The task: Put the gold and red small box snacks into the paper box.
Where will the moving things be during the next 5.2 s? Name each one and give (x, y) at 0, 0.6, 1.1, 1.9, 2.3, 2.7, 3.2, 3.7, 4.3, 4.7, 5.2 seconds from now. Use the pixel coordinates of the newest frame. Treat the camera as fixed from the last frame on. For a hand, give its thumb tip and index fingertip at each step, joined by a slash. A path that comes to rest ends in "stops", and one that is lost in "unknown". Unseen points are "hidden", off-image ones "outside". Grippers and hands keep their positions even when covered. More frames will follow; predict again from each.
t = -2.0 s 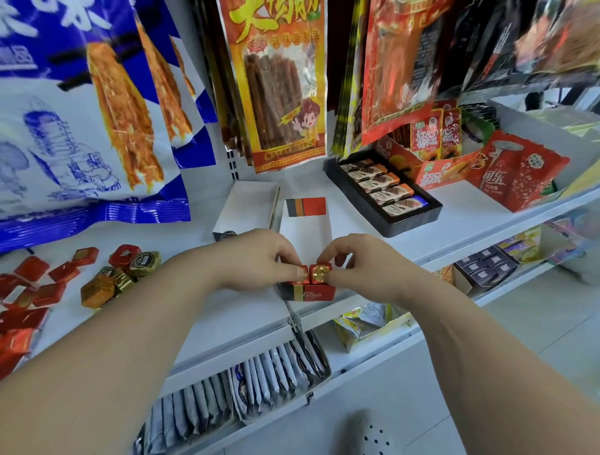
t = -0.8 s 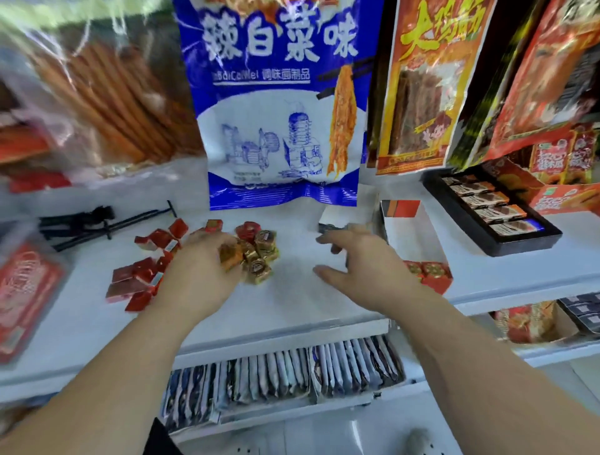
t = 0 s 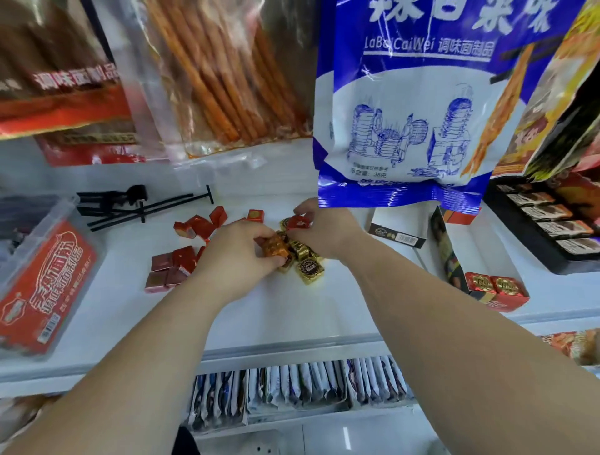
orange-gold small box snack: (276, 248) (341, 257) (371, 288) (371, 290) (371, 297) (371, 300) (373, 301) (418, 272) (477, 257) (469, 269) (469, 271)
red small box snack: (297, 224) (398, 256) (415, 287) (400, 300) (406, 301) (403, 303) (404, 309) (488, 260) (510, 258) (512, 258) (495, 261)
left hand: (283, 255)/(278, 232) (340, 258)/(357, 245) (365, 277)/(378, 277) (389, 307)/(375, 295) (374, 311)/(381, 287) (371, 311)/(390, 277) (369, 314)/(379, 294) (420, 286)/(418, 260) (486, 267)/(479, 252) (466, 262)/(464, 267) (492, 285)/(475, 273)
right hand: (286, 228)/(295, 212) (410, 249)/(385, 240) (412, 294)/(408, 278) (402, 315)/(399, 287) (410, 315)/(392, 277) (408, 314)/(394, 281) (406, 320)/(401, 292) (486, 271)/(494, 247) (508, 263)/(511, 246) (510, 263)/(513, 247) (486, 262)/(484, 247)

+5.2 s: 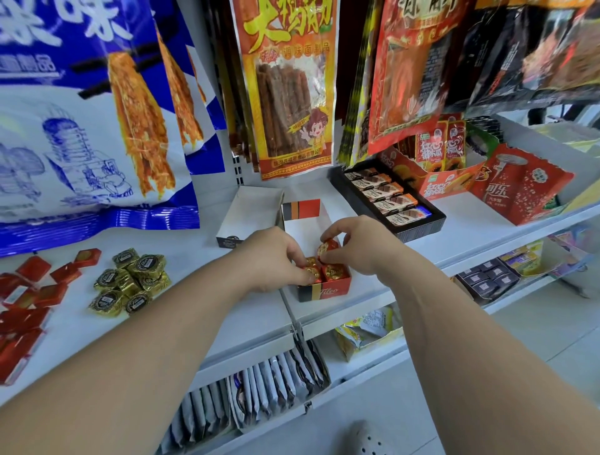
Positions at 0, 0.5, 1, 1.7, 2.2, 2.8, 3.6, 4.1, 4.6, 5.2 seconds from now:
red small box snack: (312, 271) (308, 268) (304, 250) stops
red small box snack: (335, 272) (335, 272) (331, 270) (325, 236) (319, 247) stops
red small box snack: (327, 250) (327, 264) stops
gold small box snack: (108, 302) (108, 302) (108, 302) (108, 302) (108, 302) (109, 309) (110, 318) (129, 329) (143, 322) (156, 331)
gold small box snack: hidden hidden hidden hidden hidden hidden (140, 308) (179, 318) (196, 310) (196, 324)
left hand: (319, 275)/(310, 265) (314, 276)/(310, 263) (305, 252)/(297, 249) (312, 292)/(293, 236) (308, 289)/(291, 235) (152, 299)/(152, 274) (133, 331)/(128, 311) (154, 339)/(153, 311) (167, 332)/(161, 304) (169, 343)/(183, 305)
right hand: (319, 253)/(319, 237) (326, 260)/(328, 249) (332, 269)/(331, 257) (322, 236)/(325, 222) (319, 245)/(314, 233) (230, 256)/(231, 242) (134, 328)/(148, 298) (193, 334)/(183, 306) (213, 324)/(192, 300) (212, 334)/(200, 307)

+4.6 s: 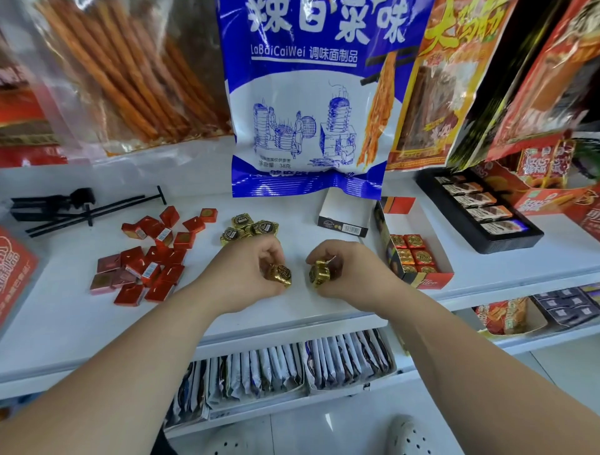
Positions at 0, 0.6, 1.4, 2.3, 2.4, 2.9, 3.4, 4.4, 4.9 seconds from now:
orange-gold small box snack: (405, 256) (405, 256) (405, 256) (405, 256) (405, 256) (411, 265) (420, 228) (418, 256) (418, 256)
gold small box snack: (279, 274) (283, 285) (293, 288) (350, 270) (350, 268) (354, 267) (353, 266) (353, 250) (393, 247)
gold small box snack: (320, 273) (316, 286) (319, 285) (370, 272) (371, 271) (375, 268) (374, 267) (376, 248) (424, 247)
left hand: (285, 288)/(285, 263) (284, 298)/(295, 269) (298, 299)/(305, 279) (372, 284)/(367, 265) (373, 281)/(367, 265) (377, 278)/(371, 263) (376, 278)/(370, 263) (380, 259)/(372, 242) (420, 261)/(410, 236)
right hand: (322, 289)/(309, 266) (321, 298)/(311, 273) (317, 295)/(317, 274) (409, 260)/(403, 242) (409, 260)/(403, 242) (406, 273)/(414, 255) (421, 228)/(422, 220) (430, 212)/(421, 203) (426, 262)/(424, 241)

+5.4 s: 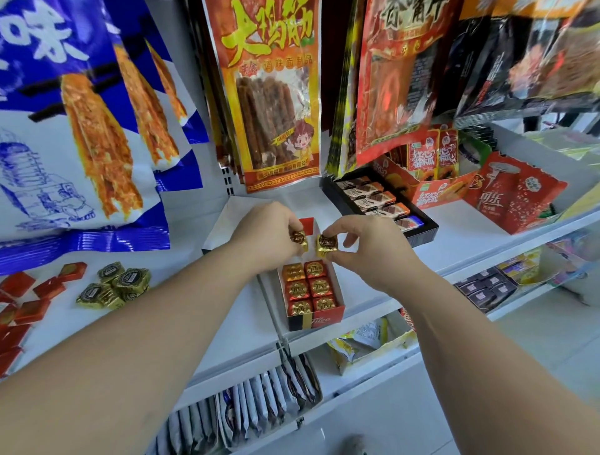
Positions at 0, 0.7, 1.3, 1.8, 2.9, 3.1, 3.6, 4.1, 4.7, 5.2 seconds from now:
gold small box snack: (298, 240) (291, 255) stops
gold small box snack: (326, 244) (307, 245) (308, 252) stops
gold small box snack: hidden hidden hidden hidden (149, 343) (160, 346) (162, 347) (160, 347) (168, 344) (219, 288)
gold small box snack: hidden hidden hidden hidden (194, 326) (207, 326) (208, 333) (209, 337) (209, 338) (300, 264)
left hand: (305, 248)/(302, 225) (289, 243)/(281, 214) (291, 290)/(259, 240) (124, 304)/(106, 294) (164, 356)/(176, 323) (179, 357)/(186, 325) (167, 360)/(185, 324) (174, 360)/(176, 333) (176, 358)/(184, 329) (227, 298)/(224, 274)
right hand: (328, 252)/(324, 234) (308, 252)/(303, 233) (302, 235)/(301, 229) (149, 289)/(153, 259) (198, 344)/(199, 326) (216, 341)/(202, 307) (211, 346)/(199, 310) (216, 347)/(189, 309) (207, 354)/(206, 324) (296, 279)/(301, 251)

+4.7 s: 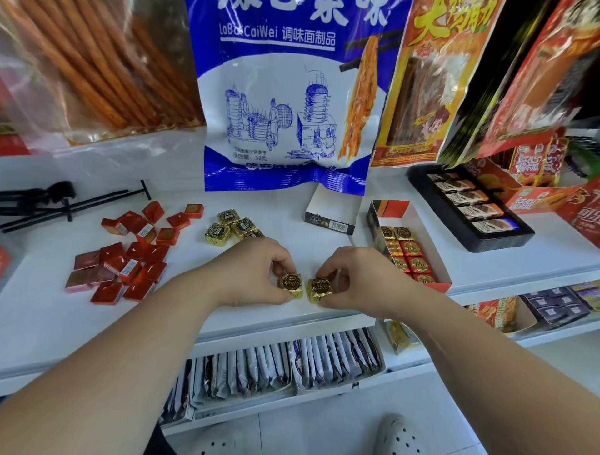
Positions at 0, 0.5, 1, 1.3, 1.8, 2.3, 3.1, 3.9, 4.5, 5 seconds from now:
gold small box snack: (292, 284) (339, 246) (376, 238) (373, 240) (381, 236) (390, 237) (380, 213) (384, 220) stops
gold small box snack: (320, 288) (410, 240) (425, 244) (425, 248) (419, 248) (418, 254) (420, 246) (415, 223) (400, 215) (395, 217)
left hand: (293, 298)/(297, 276) (346, 256)/(348, 234) (385, 249)/(389, 228) (384, 251)/(389, 222) (409, 246)/(389, 235) (402, 238)/(407, 230) (398, 220)/(388, 199) (382, 223)/(388, 204) (401, 254)/(401, 229) (404, 250)/(403, 231)
right hand: (319, 300)/(316, 277) (405, 253)/(411, 229) (423, 257)/(425, 232) (422, 260)/(424, 235) (416, 260)/(419, 234) (414, 266)/(417, 240) (416, 253)/(422, 233) (411, 229)/(416, 210) (405, 217)/(400, 209) (412, 224)/(401, 221)

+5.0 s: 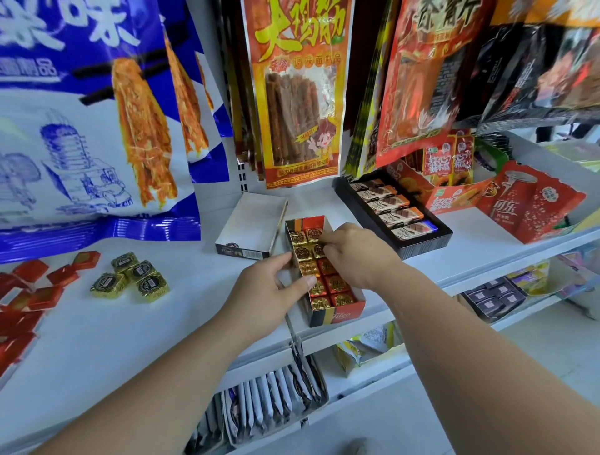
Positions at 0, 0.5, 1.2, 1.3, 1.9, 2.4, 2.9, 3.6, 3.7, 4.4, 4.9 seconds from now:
gold small box snack: (108, 285) (108, 285) (106, 298) (123, 312) (141, 331) (152, 324) (157, 331) (191, 294) (209, 279) (299, 231) (299, 232)
gold small box snack: (152, 286) (152, 286) (160, 298) (174, 306) (210, 310) (205, 316) (209, 321) (262, 260) (301, 244) (342, 239) (324, 231)
left hand: (313, 274)/(311, 253) (93, 278)/(93, 258) (134, 296)/(118, 289) (140, 294)/(133, 297) (157, 310)/(164, 314) (153, 319)/(167, 307) (180, 339)/(178, 318) (197, 301)/(199, 283) (212, 286)/(213, 267) (303, 238)/(292, 232) (296, 234)/(288, 231)
right hand: (327, 242)/(320, 239) (198, 279)/(207, 254) (150, 302)/(166, 277) (165, 309)/(177, 299) (219, 293)/(214, 285) (198, 327)/(197, 300) (203, 334)/(210, 310) (256, 270)/(264, 244) (298, 254)/(306, 228) (336, 242)/(344, 228) (320, 234)/(326, 216)

